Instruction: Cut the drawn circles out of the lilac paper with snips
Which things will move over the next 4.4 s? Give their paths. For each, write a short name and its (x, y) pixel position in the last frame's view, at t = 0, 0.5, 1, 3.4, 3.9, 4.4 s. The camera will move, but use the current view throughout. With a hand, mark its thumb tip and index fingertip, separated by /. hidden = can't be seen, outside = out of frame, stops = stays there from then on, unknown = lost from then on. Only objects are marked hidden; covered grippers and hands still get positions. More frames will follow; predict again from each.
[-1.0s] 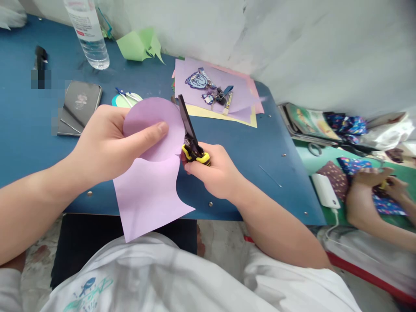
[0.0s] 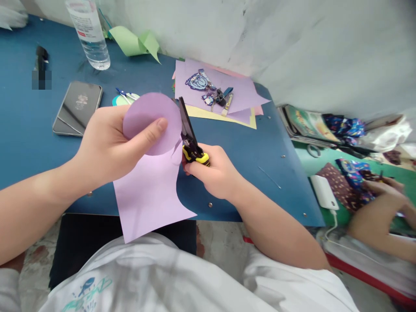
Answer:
black and yellow snips: (190, 143) (192, 144) (192, 145) hidden hidden (223, 142)
lilac paper sheet with drawn circles: (148, 198) (125, 202) (119, 204) (132, 170) stops
lilac paper circle: (153, 124) (152, 123) (151, 123) (126, 91) (123, 97) (120, 102)
left hand: (168, 126)/(139, 149) (167, 125)/(137, 149) (165, 126)/(132, 149) (127, 96)/(119, 92) unknown

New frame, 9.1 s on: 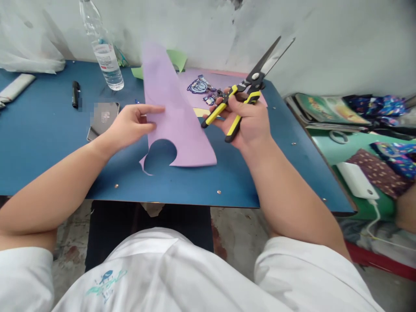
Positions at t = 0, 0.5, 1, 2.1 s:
black and yellow snips: (248, 87) (213, 108) (184, 126) (183, 124)
lilac paper sheet with drawn circles: (170, 113) (156, 106) (141, 98) (114, 39)

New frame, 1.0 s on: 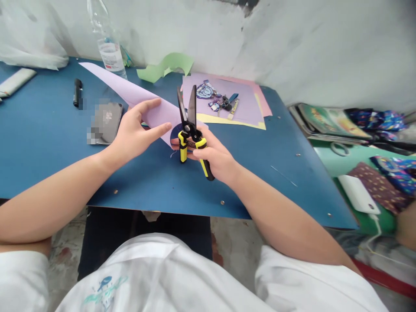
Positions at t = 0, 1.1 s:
lilac paper sheet with drawn circles: (146, 100) (124, 35)
left hand: (170, 126)/(161, 103) (118, 126)/(72, 36)
right hand: (189, 150)/(180, 134) (177, 154)/(177, 147)

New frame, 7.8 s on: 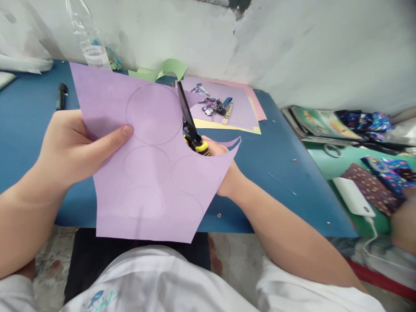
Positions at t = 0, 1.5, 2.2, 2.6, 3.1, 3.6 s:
lilac paper sheet with drawn circles: (148, 158) (139, 158) (140, 160) (130, 167) (133, 161) (131, 160)
left hand: (133, 133)/(119, 143) (126, 137)/(111, 145) (130, 134)/(117, 144) (132, 136)/(120, 144) (130, 138)/(112, 148) (128, 140)/(110, 146)

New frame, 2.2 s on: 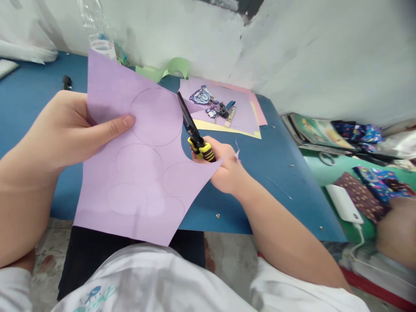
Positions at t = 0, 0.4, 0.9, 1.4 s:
lilac paper sheet with drawn circles: (140, 154) (129, 161) (133, 155) (131, 154)

